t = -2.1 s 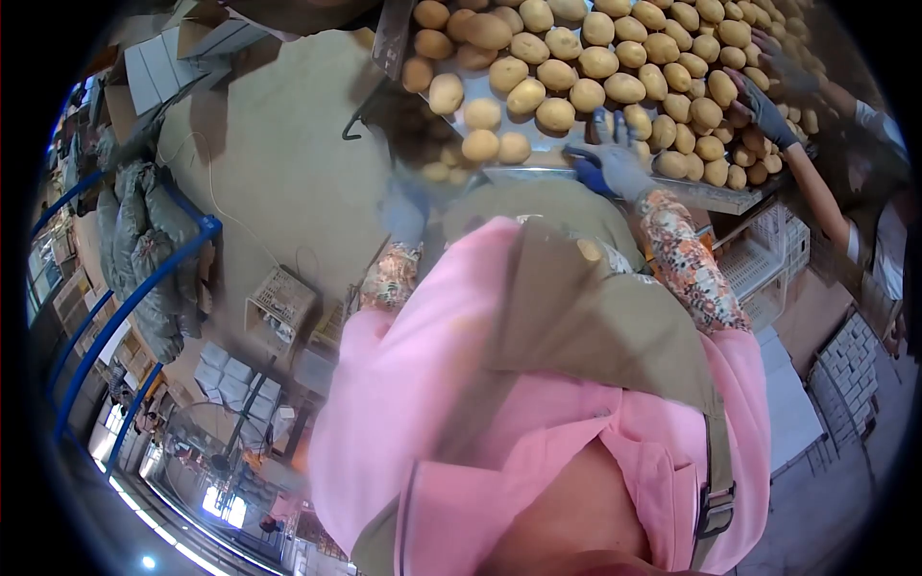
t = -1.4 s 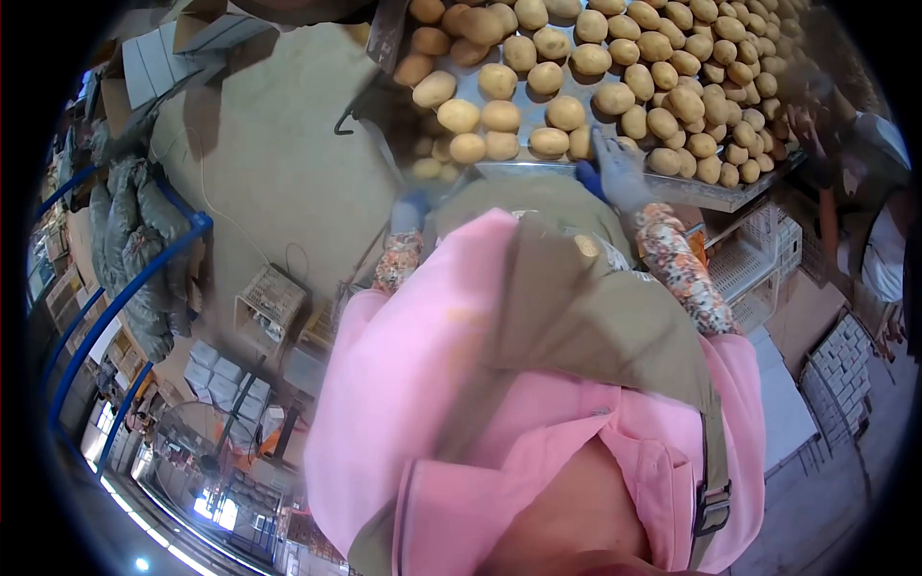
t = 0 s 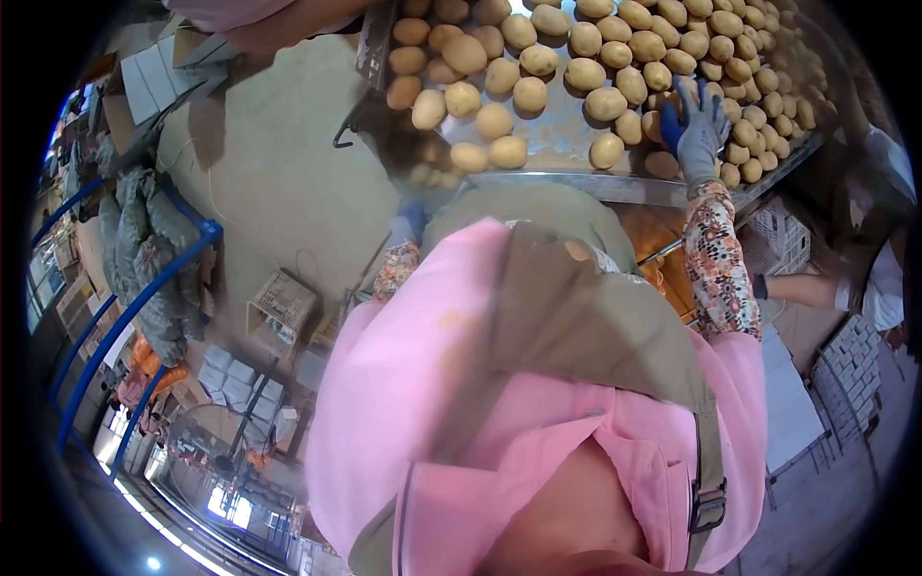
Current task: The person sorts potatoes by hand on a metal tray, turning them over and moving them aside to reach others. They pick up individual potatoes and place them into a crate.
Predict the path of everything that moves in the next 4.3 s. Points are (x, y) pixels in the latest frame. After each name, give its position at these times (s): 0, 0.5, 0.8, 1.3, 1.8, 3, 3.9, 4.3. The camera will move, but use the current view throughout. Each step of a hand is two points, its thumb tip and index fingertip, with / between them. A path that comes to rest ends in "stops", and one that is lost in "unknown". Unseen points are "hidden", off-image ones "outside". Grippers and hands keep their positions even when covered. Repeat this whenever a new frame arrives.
left hand: (421, 205)/(423, 203) (460, 123)/(441, 94) (451, 154)/(436, 122) (463, 120)/(445, 86) (486, 58)/(462, 27) (448, 208)/(435, 196) (515, 114)/(503, 75) (426, 149)/(391, 126)
right hand: (660, 106)/(667, 82) (520, 157)/(510, 134) (597, 175)/(586, 150) (561, 123)/(548, 98) (491, 124)/(470, 106) (595, 155)/(612, 115) (579, 125)/(573, 96) (592, 152)/(591, 120)

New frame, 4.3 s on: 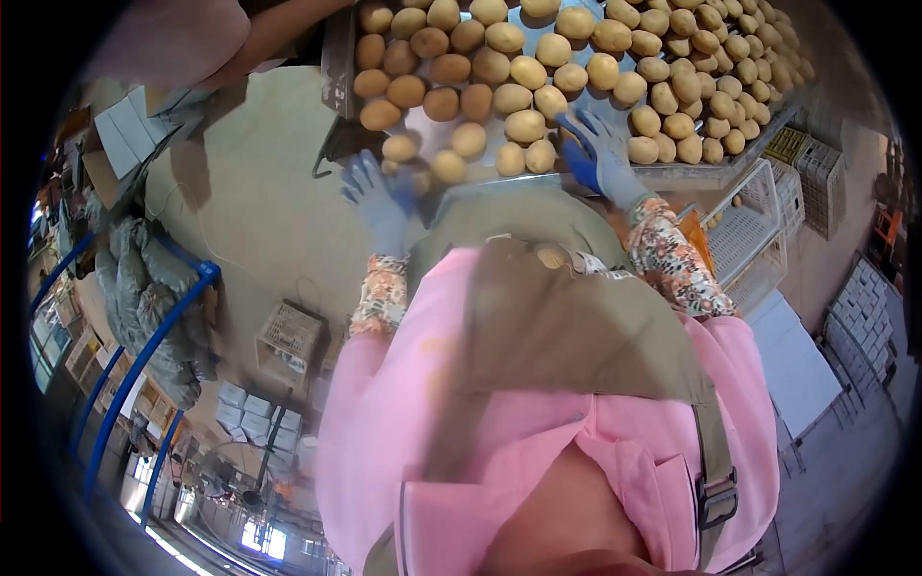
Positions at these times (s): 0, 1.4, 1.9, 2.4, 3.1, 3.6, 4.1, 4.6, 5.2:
yellow potato: hidden hidden (482, 49) (711, 161) hidden hidden hidden hidden hidden
left hand: (403, 170)/(365, 153) (472, 134)/(449, 95) (496, 127)/(470, 96) (436, 98)/(420, 71) (422, 138)/(405, 121) (436, 121)/(423, 99) (539, 86)/(533, 49) (448, 145)/(438, 109) (443, 174)/(429, 140)
right hand: (568, 149)/(562, 116) (724, 159)/(738, 150) (480, 71)/(490, 40) (691, 159)/(711, 148) (552, 108)/(542, 84) (683, 148)/(653, 136) (613, 93)/(632, 60) (606, 109)/(607, 88) (558, 148)/(561, 116)

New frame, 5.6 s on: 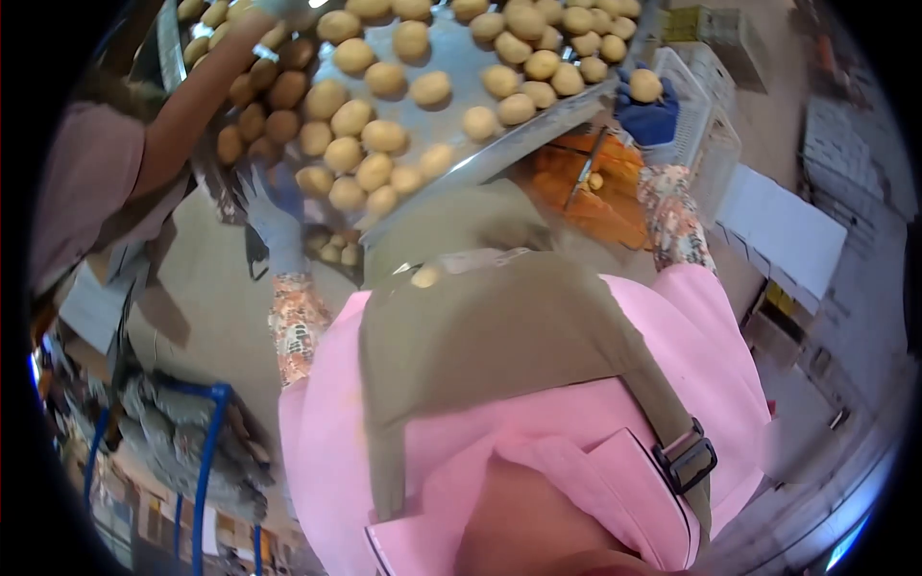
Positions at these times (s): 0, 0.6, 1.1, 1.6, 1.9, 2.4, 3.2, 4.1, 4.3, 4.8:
yellow potato: (645, 86) (678, 82) hidden hidden hidden hidden hidden hidden hidden hidden
yellow potato: hidden hidden hidden hidden hidden hidden hidden (301, 139) (304, 127) (639, 74)
left hand: (286, 168)/(261, 152) (316, 152)/(294, 130) (339, 182)/(314, 157) (358, 202)/(328, 175) (321, 237)/(288, 222) (339, 188)/(321, 161) (373, 180)/(336, 150) (332, 224)/(294, 217) (332, 225)/(300, 213) (318, 158)/(290, 143)
right hand: (655, 85)/(639, 67) (676, 74)/(653, 64) (465, 136)/(448, 112) (413, 184)/(395, 167) (460, 157)/(441, 137) (427, 98)/(414, 71) (471, 121)/(454, 93) (323, 163)/(308, 151) (320, 153)/(313, 148) (634, 75)/(639, 66)

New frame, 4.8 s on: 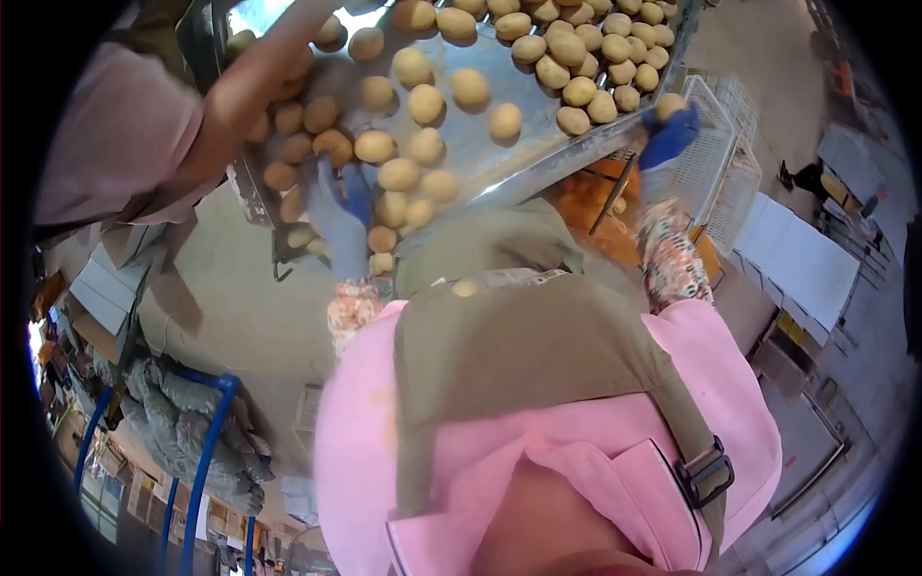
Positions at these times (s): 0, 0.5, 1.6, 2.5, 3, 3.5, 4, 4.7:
left hand: (355, 169)/(328, 151) (395, 168)/(369, 134) (348, 194)/(326, 190) (339, 181)/(307, 187) (347, 174)/(306, 191) stops
right hand: (667, 108)/(672, 99) (436, 199)/(431, 166) (513, 161)/(518, 162) (507, 160)/(509, 159) (501, 159)/(507, 159) (505, 156)/(509, 156) stops

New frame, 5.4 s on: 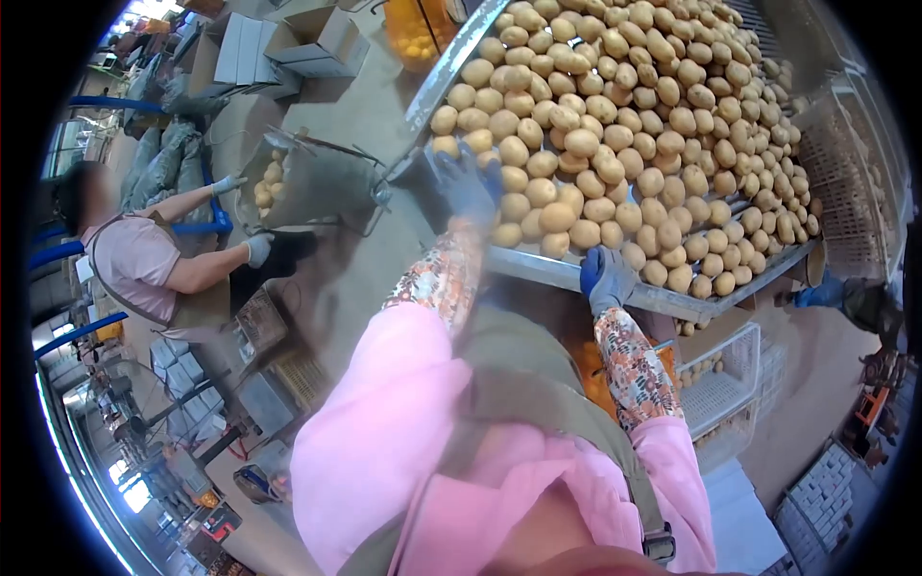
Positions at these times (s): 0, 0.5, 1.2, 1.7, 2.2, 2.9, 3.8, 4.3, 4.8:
left hand: (494, 164)/(461, 142) (628, 252)/(675, 209) (718, 360)/(734, 342) (474, 275)/(453, 250) (460, 285)/(446, 271) (441, 225)/(429, 210) (478, 202)/(470, 170) (509, 166)/(501, 142) (486, 210)/(470, 176)
right hand: (592, 253)/(594, 259) (590, 256)/(594, 255) (590, 256)/(594, 257) (590, 273)/(590, 273) (582, 266)/(583, 267) (523, 235)/(522, 216) (561, 197)/(551, 183) (518, 210)/(502, 208) (518, 240)/(507, 224)

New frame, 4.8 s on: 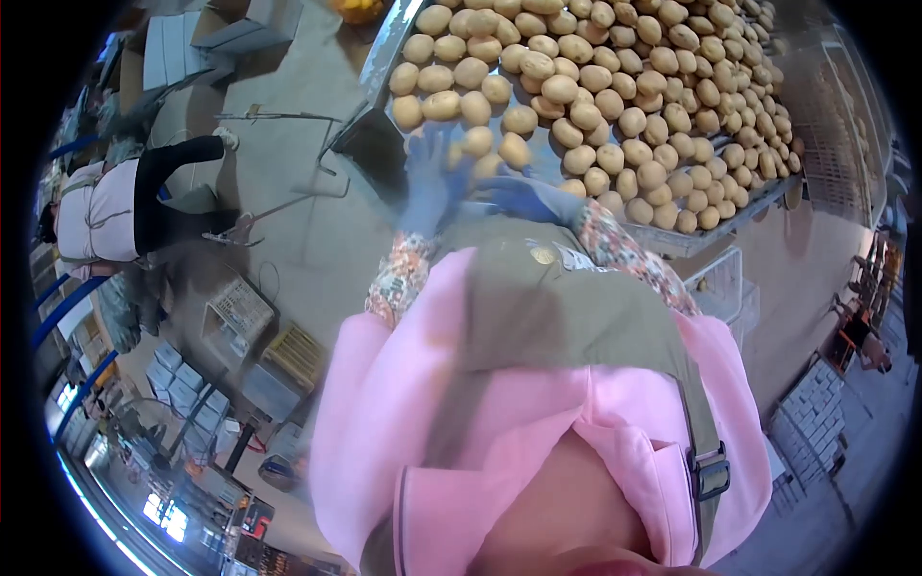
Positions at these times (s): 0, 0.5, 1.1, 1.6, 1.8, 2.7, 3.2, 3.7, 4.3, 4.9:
left hand: (462, 165)/(440, 132) (467, 137)/(452, 104) (451, 154)/(432, 118) (500, 123)/(474, 88) (501, 122)/(468, 85) (408, 132)/(371, 112) (514, 163)/(514, 130) (449, 127)/(424, 98) (469, 170)/(468, 145) (513, 165)/(518, 126)
right hand: (503, 195)/(488, 179) (526, 198)/(512, 180) (554, 190)/(549, 179) (593, 66)/(599, 49) (579, 64)/(588, 51) (661, 148)/(670, 137) (604, 136)/(590, 125) (689, 195)/(659, 164) (604, 148)/(607, 132) (619, 174)/(616, 163)

